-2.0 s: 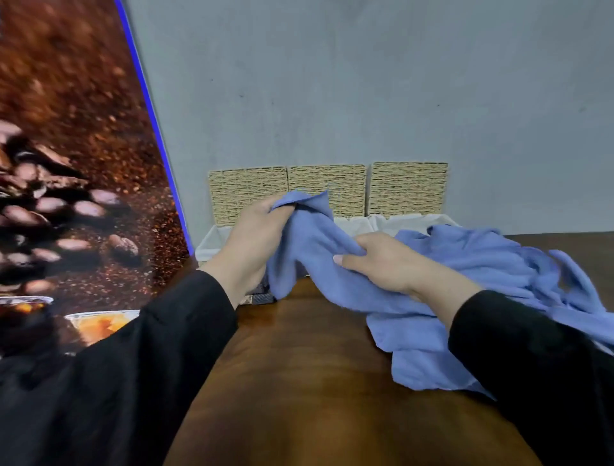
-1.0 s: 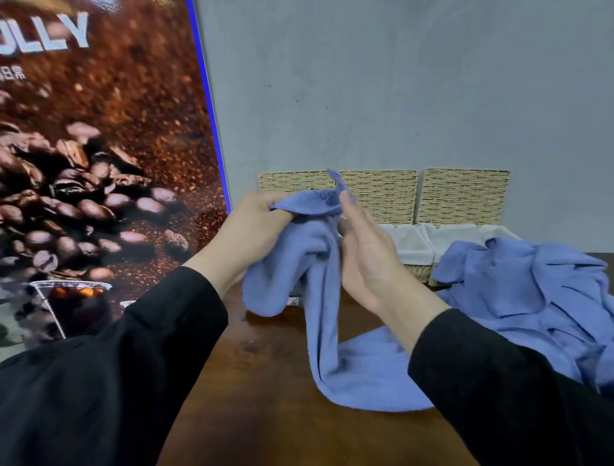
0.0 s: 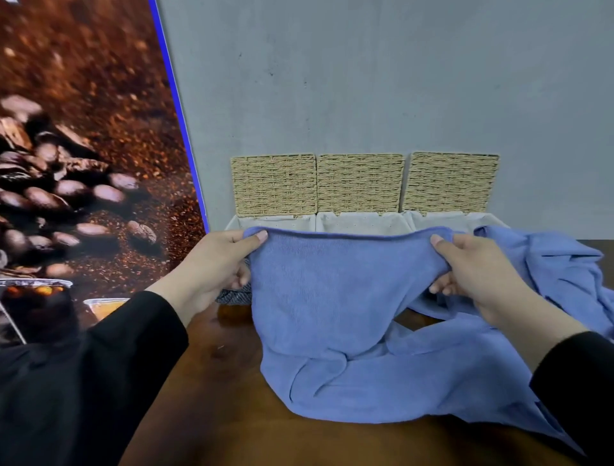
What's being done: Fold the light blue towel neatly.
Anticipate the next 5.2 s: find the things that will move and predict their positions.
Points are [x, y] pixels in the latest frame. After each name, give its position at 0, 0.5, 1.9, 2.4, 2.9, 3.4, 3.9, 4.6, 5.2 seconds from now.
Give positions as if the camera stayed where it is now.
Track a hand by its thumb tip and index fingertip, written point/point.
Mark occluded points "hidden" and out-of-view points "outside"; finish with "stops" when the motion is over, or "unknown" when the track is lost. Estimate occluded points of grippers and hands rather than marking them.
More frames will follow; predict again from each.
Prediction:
light blue towel: [345, 322] [333, 320] [319, 295] [321, 294] [320, 289] [318, 292] [315, 262] [312, 386] [316, 373]
left hand: [266, 234]/[269, 250] [281, 213]/[280, 194] [303, 328]/[314, 312] [310, 341]/[315, 324] [342, 359]/[337, 336] [258, 305]/[273, 297] [229, 236]/[240, 230] [227, 434]/[246, 412] [276, 359]/[277, 363]
right hand: [435, 238]/[431, 257] [368, 233]/[373, 218] [347, 331]/[345, 329] [362, 340]/[366, 342] [352, 325]/[356, 328] [362, 338]/[364, 339] [413, 237]/[412, 239] [366, 454]/[367, 447] [344, 399]/[350, 405]

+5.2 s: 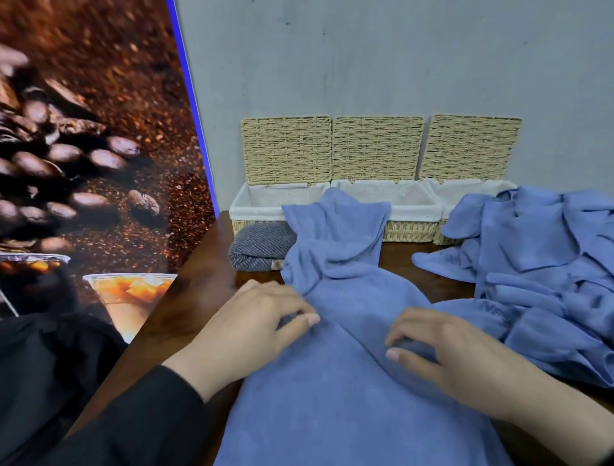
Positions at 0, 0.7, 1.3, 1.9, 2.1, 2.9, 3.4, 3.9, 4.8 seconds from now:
light blue towel: [350, 331] [351, 292] [345, 278] [351, 319] [354, 325] [350, 362] [358, 370] [357, 376] [310, 350]
left hand: [315, 314]/[311, 321] [291, 240]/[294, 233] [289, 237]/[290, 222] [301, 251]/[306, 247] [285, 251]/[289, 248] [280, 371]/[269, 376] [262, 438]/[238, 444] outside [291, 360]/[293, 418]
right hand: [388, 352]/[393, 358] [336, 183]/[344, 182] [331, 168]/[339, 170] [367, 272]/[392, 259] [404, 268]/[434, 256] [429, 392]/[439, 385] [463, 456]/[476, 448] outside/[464, 445] [360, 393]/[358, 386]

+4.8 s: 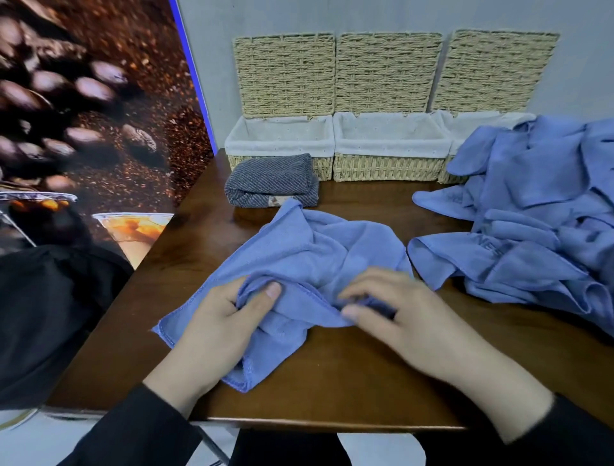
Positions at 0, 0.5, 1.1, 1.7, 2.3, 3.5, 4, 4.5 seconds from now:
light blue towel: [297, 274] [285, 276] [263, 239] [303, 190] [308, 238] [297, 279] [312, 280] [320, 290]
left hand: [279, 282]/[277, 328] [259, 275]/[280, 308] [166, 173]/[193, 212] [104, 100]/[151, 119] [161, 94]/[187, 115] [352, 279]/[350, 254] [353, 281]/[349, 256] [356, 286]/[354, 256]
right hand: [343, 312]/[343, 307] [359, 296]/[367, 277] [450, 210]/[443, 202] [511, 78]/[523, 126] [488, 38]/[487, 30] [406, 303]/[416, 304] [468, 311]/[487, 314] [451, 348]/[482, 365]

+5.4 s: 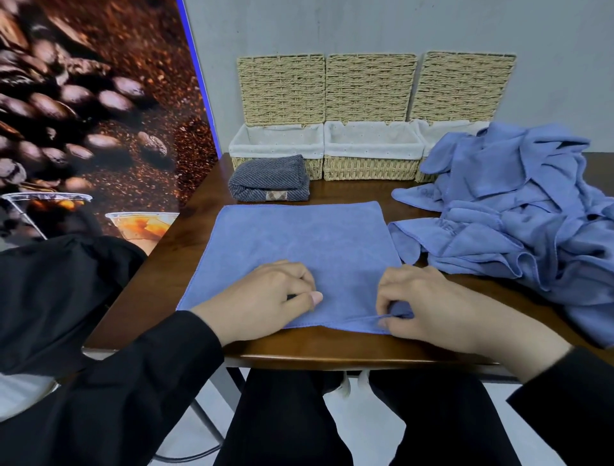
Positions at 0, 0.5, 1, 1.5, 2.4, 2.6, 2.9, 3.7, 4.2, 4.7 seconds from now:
light blue towel: [297, 259] [291, 261] [305, 250] [298, 259] [297, 242] [296, 242] [298, 235] [335, 263] [331, 259] [330, 229]
left hand: [317, 295]/[305, 313] [333, 322]/[326, 312] [225, 288]/[242, 266] [208, 248]/[216, 261] [245, 211]/[245, 200] [282, 248]/[290, 230] [290, 248]/[292, 226] [296, 258]/[309, 252] [302, 268]/[307, 255] [308, 287]/[324, 252]
right hand: [377, 323]/[386, 320] [359, 309]/[367, 314] [377, 295]/[365, 278] [383, 252]/[384, 262] [336, 203]/[339, 192] [309, 246]/[309, 227] [306, 241]/[306, 252] [351, 229]/[344, 226] [362, 312]/[346, 283] [365, 241]/[376, 268]

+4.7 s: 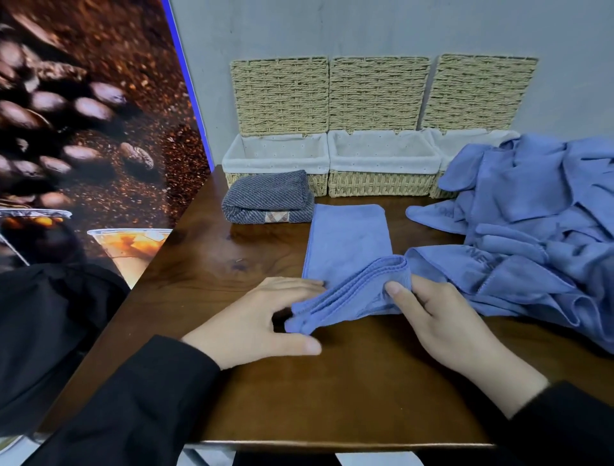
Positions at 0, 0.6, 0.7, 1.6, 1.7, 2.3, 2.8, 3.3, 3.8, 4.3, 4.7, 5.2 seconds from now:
light blue towel: [347, 269] [355, 271] [353, 263] [352, 266] [353, 264] [353, 249] [349, 247] [350, 247] [347, 245] [265, 228] [255, 224] [258, 228]
left hand: [322, 346]/[340, 298] [318, 253]/[329, 247] [320, 231]/[324, 234] [334, 268]/[334, 240] [328, 255]/[332, 244] [332, 266]/[328, 268] [319, 242]/[311, 226] [345, 272]/[344, 234] [316, 259]/[316, 237] [232, 211]/[218, 203] [245, 216]/[247, 219] [306, 233]/[305, 200]
right hand: [391, 284]/[407, 319] [393, 242]/[392, 259] [378, 232]/[393, 250] [378, 257]/[360, 252] [380, 277]/[364, 264] [376, 289]/[377, 258] [375, 249]/[379, 225] [362, 263]/[353, 235] [369, 267]/[361, 234] [288, 228]/[304, 202] [274, 222]/[279, 215] [326, 227]/[325, 217]

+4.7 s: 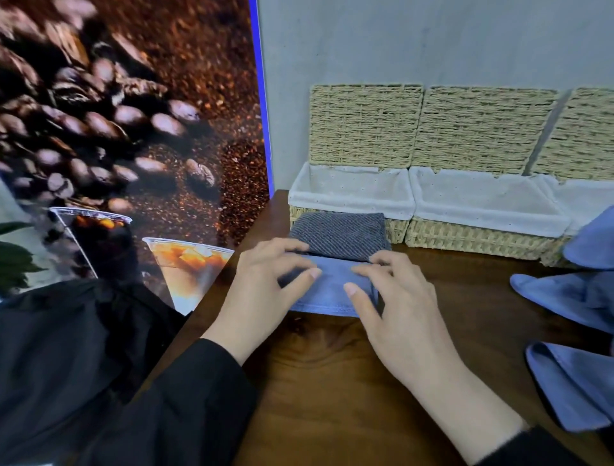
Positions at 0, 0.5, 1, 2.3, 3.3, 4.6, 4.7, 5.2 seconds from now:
light blue towel: [328, 286] [347, 304] stops
light blue towel: [576, 384] [576, 384] outside [559, 391] outside [437, 289] [434, 294] [455, 295]
left hand: [315, 270]/[315, 272] [402, 317]/[401, 269] [607, 420]/[590, 335] [393, 154]/[423, 183] unknown
right hand: [351, 285]/[353, 271] [431, 313]/[421, 291] [610, 386]/[607, 394] [576, 331]/outside unknown

